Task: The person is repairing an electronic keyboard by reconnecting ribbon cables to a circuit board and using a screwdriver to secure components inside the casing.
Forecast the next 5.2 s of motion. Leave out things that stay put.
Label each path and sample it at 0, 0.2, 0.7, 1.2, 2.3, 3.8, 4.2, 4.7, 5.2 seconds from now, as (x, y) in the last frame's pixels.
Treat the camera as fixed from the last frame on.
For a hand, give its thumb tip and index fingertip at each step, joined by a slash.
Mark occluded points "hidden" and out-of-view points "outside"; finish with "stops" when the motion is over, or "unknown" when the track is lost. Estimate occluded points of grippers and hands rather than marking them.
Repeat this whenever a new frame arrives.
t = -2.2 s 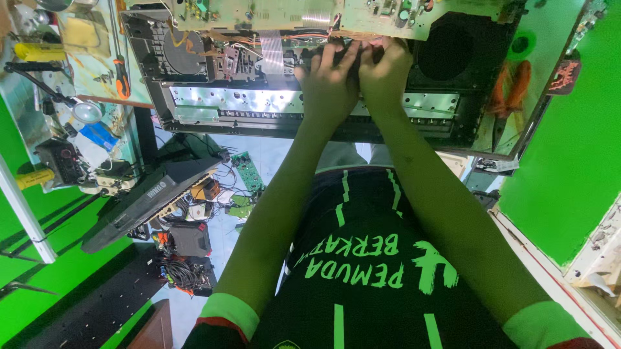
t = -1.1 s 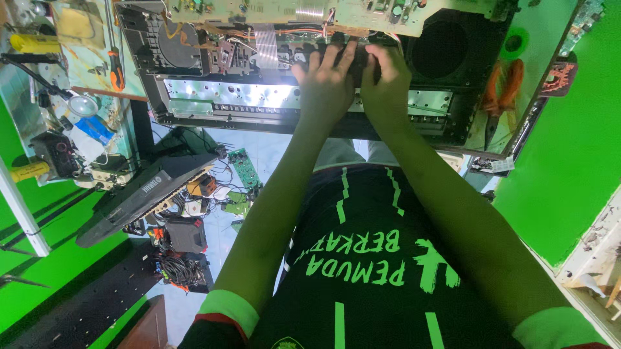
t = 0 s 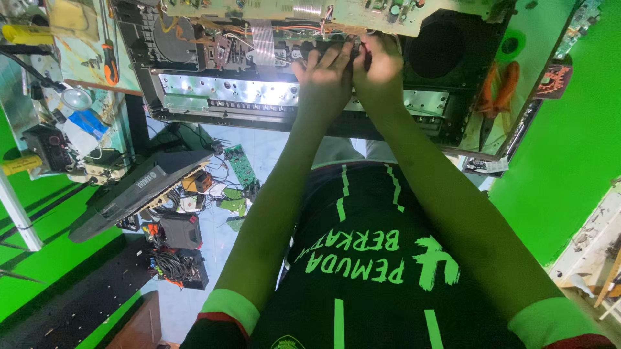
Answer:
left hand: (353, 59)/(351, 37) (353, 64)/(353, 42) (358, 66)/(362, 40) (358, 64)/(360, 40) (356, 64)/(354, 40) (360, 69)/(360, 35) (358, 65)/(362, 35) (352, 65)/(347, 37) (359, 62)/(355, 24)
right hand: (358, 43)/(358, 28) (356, 45)/(354, 32) (358, 43)/(358, 31) (357, 41)/(354, 33) (356, 44)/(356, 29) (358, 41)/(358, 32) (356, 36)/(356, 27) (351, 37)/(350, 30) (360, 22)/(362, 16)

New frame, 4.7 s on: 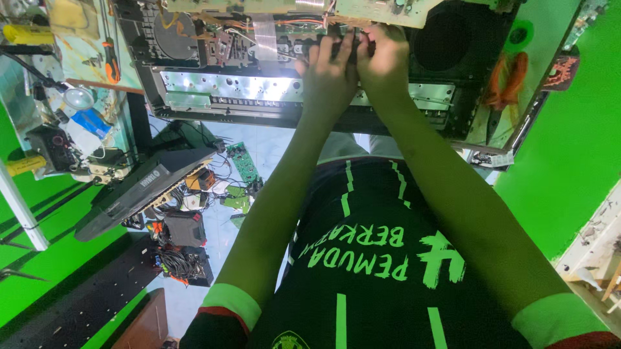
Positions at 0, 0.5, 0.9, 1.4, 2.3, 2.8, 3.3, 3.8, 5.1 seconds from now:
left hand: (355, 54)/(351, 24) (363, 51)/(359, 10) (359, 46)/(356, 5) (356, 43)/(353, 3) (349, 55)/(354, 15) (354, 43)/(357, 30) (353, 44)/(348, 35) (326, 38)/(321, 30) (351, 29)/(353, 19)
right hand: (355, 22)/(355, 15) (365, 6)/outside (361, 16)/(364, 15) (364, 8)/(364, 7) (358, 6)/outside (353, 24)/(356, 22) (374, 42)/(374, 37) (359, 64)/(360, 61) (391, 28)/(389, 21)

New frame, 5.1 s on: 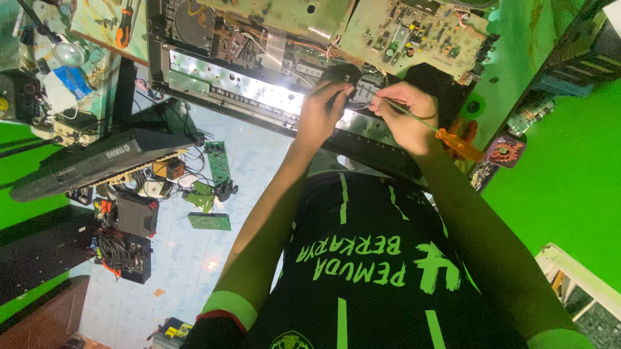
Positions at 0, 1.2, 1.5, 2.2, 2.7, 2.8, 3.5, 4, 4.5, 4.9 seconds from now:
long screwdriver with translucent orange handle: (432, 129) (445, 115) (443, 109) (442, 119) (447, 107) (447, 105) (445, 88) (444, 90) (435, 97) (426, 92)
left hand: (344, 93)/(348, 85) (343, 96)/(346, 90) (344, 97)/(346, 91) (334, 87)/(341, 94) (340, 90)/(347, 98) (340, 91)/(346, 98) (341, 94)/(343, 97) (338, 94)/(341, 93) (335, 87)/(337, 72) (342, 98)/(341, 68)
right hand: (377, 101)/(377, 95) (377, 98)/(374, 94) (374, 98)/(372, 94) (364, 98)/(362, 92) (366, 93)/(366, 88) (365, 93)/(365, 89) (360, 93)/(360, 90) (359, 95)/(357, 91) (363, 85)/(361, 80) (364, 75)/(364, 71)

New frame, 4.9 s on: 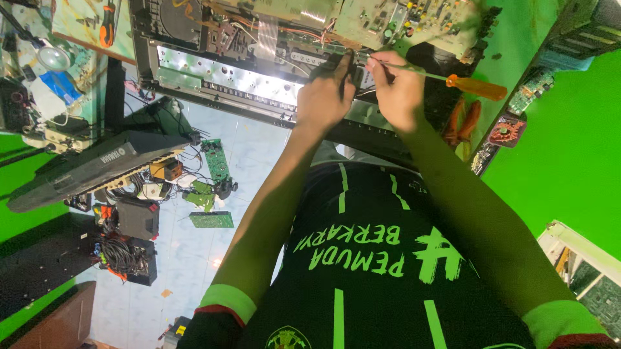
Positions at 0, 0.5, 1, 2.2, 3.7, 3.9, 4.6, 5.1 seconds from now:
long screwdriver with translucent orange handle: (437, 78) (441, 86) (416, 113) (403, 116) (419, 111) (419, 110) (425, 105) (430, 105)
left hand: (348, 84)/(348, 53) (358, 83)/(350, 49) (354, 81)/(347, 43) (360, 88)/(352, 52) (372, 84)/(363, 53) (373, 82)/(364, 49) (375, 83)/(367, 49) (378, 83)/(369, 49)
right hand: (372, 60)/(372, 56) (381, 60)/(383, 55) (375, 72)/(378, 65) (368, 73)/(372, 67) (378, 70)/(383, 65) (378, 69)/(382, 64) (381, 65)/(387, 61) (383, 64)/(389, 61)

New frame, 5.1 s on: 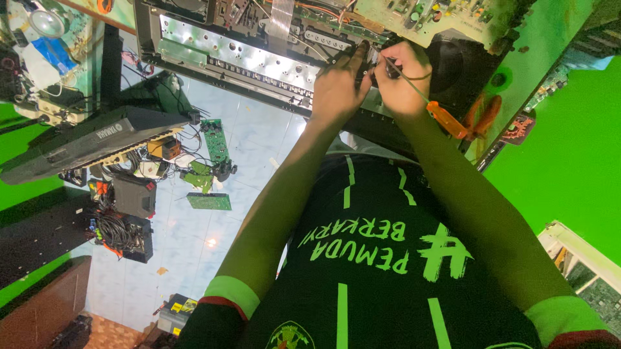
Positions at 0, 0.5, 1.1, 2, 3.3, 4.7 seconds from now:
long screwdriver with translucent orange handle: (423, 97) (420, 96) (426, 91) (433, 97) (440, 89) (411, 118)
left hand: (371, 72)/(363, 37) (371, 75)/(365, 39) (370, 76)/(364, 40) (375, 72)/(370, 39) (369, 53)/(363, 31) (357, 89)/(373, 53)
right hand: (377, 53)/(384, 50) (379, 53)/(384, 49) (377, 52)/(383, 49) (384, 45)/(389, 45) (382, 36)/(386, 35) (368, 63)/(373, 55)

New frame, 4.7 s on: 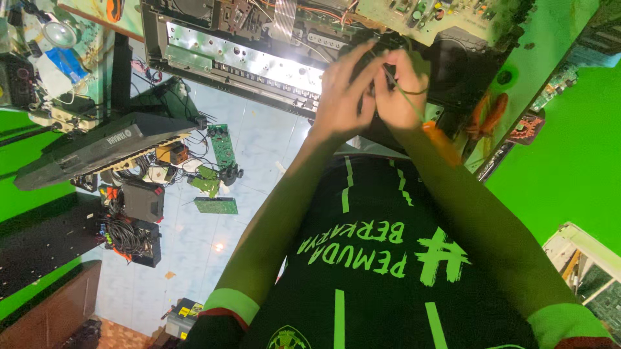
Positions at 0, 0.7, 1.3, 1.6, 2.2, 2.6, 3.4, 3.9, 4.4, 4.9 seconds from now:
long screwdriver with translucent orange handle: (423, 121) (331, 49) (332, 49) (332, 51) (344, 56) (369, 68) (374, 38) (369, 23) (370, 9) (375, 7)
left hand: (366, 94)/(382, 56) (334, 61)/(338, 55) (349, 48)/(340, 34) (348, 47)/(341, 34) (352, 54)/(351, 37) (371, 70)/(368, 61) (379, 30)/outside (374, 8)/outside outside outside
right hand: (378, 66)/(382, 59) (376, 60)/(375, 48) (380, 52)/(363, 38) (380, 54)/(370, 39) (387, 43)/(389, 36) (409, 48)/(411, 24) (415, 12)/outside outside outside outside

